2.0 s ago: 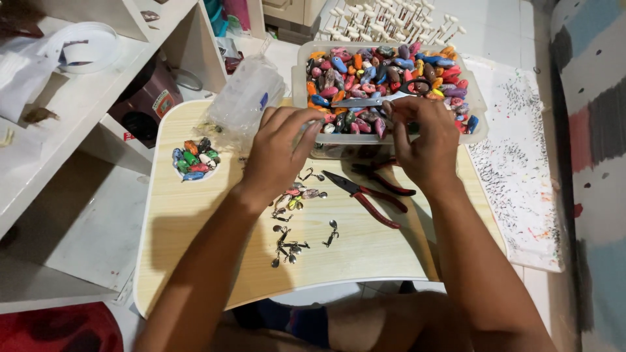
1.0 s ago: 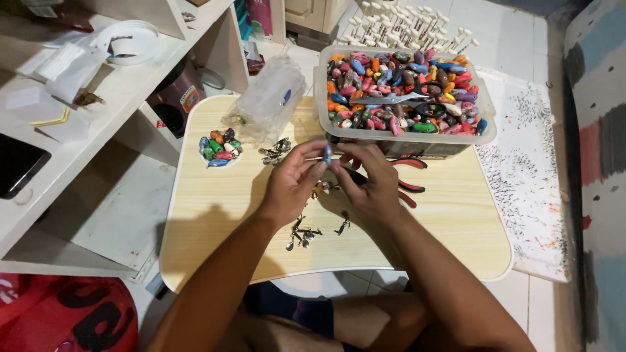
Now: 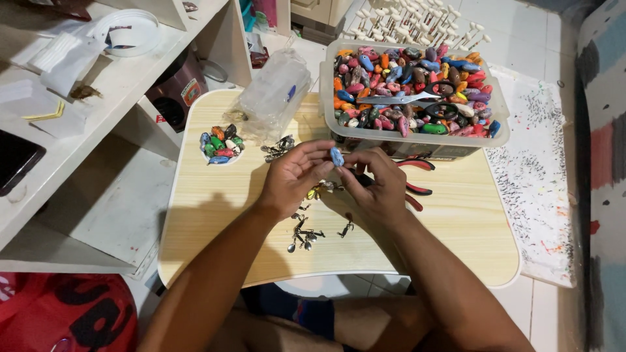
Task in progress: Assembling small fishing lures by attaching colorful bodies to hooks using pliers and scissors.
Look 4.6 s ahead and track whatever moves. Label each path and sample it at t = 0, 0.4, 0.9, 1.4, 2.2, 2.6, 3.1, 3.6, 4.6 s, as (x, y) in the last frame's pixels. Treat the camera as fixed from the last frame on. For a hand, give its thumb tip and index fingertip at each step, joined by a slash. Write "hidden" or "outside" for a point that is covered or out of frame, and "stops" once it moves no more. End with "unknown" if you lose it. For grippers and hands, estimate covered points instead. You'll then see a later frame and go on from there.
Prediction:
left hand: (331, 168)/(334, 145) (332, 166)/(332, 146) (327, 164)/(329, 150) (329, 166)/(332, 148) (329, 166)/(335, 149) (330, 166)/(334, 150) (331, 170)/(335, 152) (333, 173)/(333, 160) (334, 171)/(336, 162)

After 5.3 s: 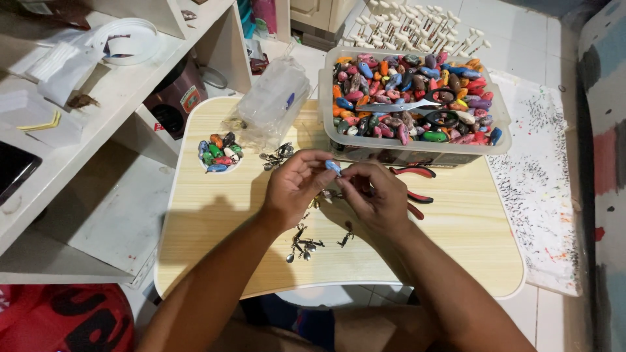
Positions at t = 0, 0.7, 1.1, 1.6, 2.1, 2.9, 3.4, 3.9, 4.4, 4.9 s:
right hand: (338, 183)/(342, 174) (336, 182)/(344, 170) (336, 183)/(346, 170) (335, 182)/(346, 171) (336, 182)/(345, 170) (335, 185)/(340, 185) (334, 185)/(340, 191) (334, 184)/(342, 177) (338, 177)/(345, 162) (344, 175)/(345, 169)

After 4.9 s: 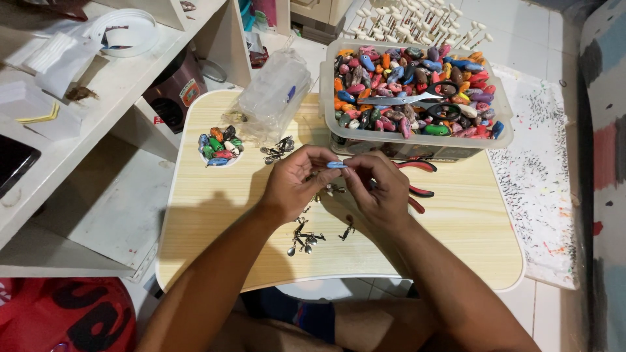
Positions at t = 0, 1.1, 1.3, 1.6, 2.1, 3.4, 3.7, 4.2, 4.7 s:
small blue lure body: (335, 165) (334, 167) (335, 166) (339, 165) (339, 165) (328, 165) (329, 168) (329, 162) (324, 155)
black-handled scissors: (406, 100) (406, 100) (406, 100) (406, 100) (406, 100) (413, 102) (449, 77) (345, 217) (347, 209)
left hand: (335, 174)/(335, 160) (333, 178)/(336, 164) (331, 178)/(336, 163) (334, 174)/(340, 149) (329, 171)/(343, 150) (318, 166)/(335, 155) (320, 169)/(330, 155) (318, 168)/(332, 150) (313, 160)/(325, 145)
right hand: (345, 169)/(346, 162) (343, 178)/(345, 174) (345, 176)/(347, 173) (340, 178)/(350, 166) (337, 177)/(350, 169) (450, 116)/(446, 94) (473, 102)/(483, 94) (350, 252)/(351, 256) (351, 250)/(358, 259)

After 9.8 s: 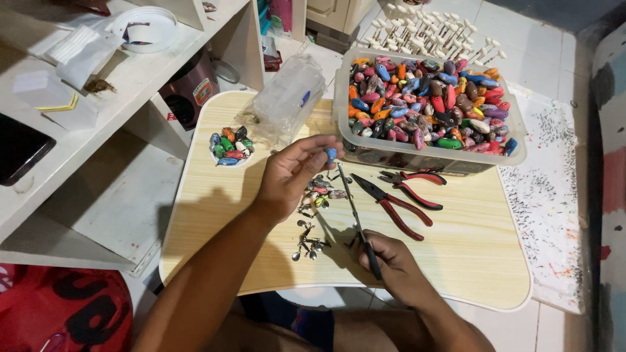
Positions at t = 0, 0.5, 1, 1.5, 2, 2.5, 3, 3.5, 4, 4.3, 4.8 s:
small blue lure body: (331, 155) (331, 161) (338, 174) (344, 181) (346, 187) stops
black-handled scissors: (356, 215) (363, 216) (381, 200) (368, 204) (368, 208) stops
left hand: (323, 161)/(334, 141) (327, 166)/(337, 150) (332, 179)/(341, 165) (337, 191)/(343, 175) (338, 198)/(342, 180) (340, 198)/(345, 182) stops
right hand: (359, 258)/(366, 268) (366, 260)/(369, 268) (390, 239)/(403, 227) (378, 243)/(397, 227) (378, 244)/(396, 226) (377, 243)/(396, 228) (378, 245)/(395, 226) (377, 244)/(394, 227) (376, 245)/(394, 234) stops

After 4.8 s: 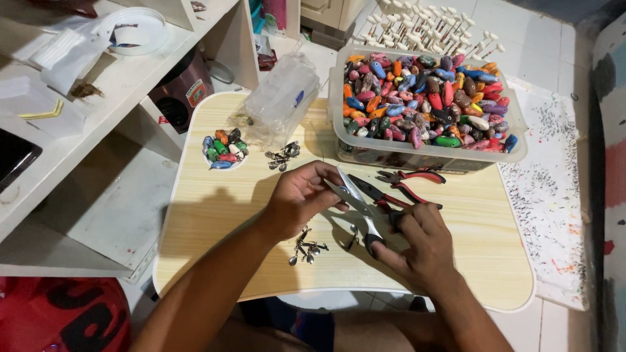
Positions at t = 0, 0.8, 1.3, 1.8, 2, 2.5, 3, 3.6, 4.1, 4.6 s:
small blue lure body: (343, 191) (342, 191) (343, 193) (345, 196) (345, 198) (336, 173) (340, 173) (341, 172) (330, 164) (318, 148)
black-handled scissors: (365, 210) (366, 212) (366, 213) (365, 212) (369, 211) (423, 89) (430, 96) (424, 109) (417, 107) (417, 107)
left hand: (335, 201)/(339, 184) (335, 200)/(340, 182) (335, 201)/(339, 183) (335, 199)/(338, 183) (337, 196)/(340, 178) (344, 187)/(337, 161) (344, 183)/(340, 169) (347, 184)/(340, 165) (332, 174)/(330, 160) (321, 161)/(314, 140)
right hand: (372, 243)/(392, 231) (372, 244)/(393, 237) (372, 244)/(394, 240) (373, 247)/(394, 241) (377, 245)/(396, 244) (426, 136)/(450, 129) (431, 132)/(456, 128) (438, 128)/(443, 132) (397, 166)/(392, 158) (344, 181)/(346, 181)

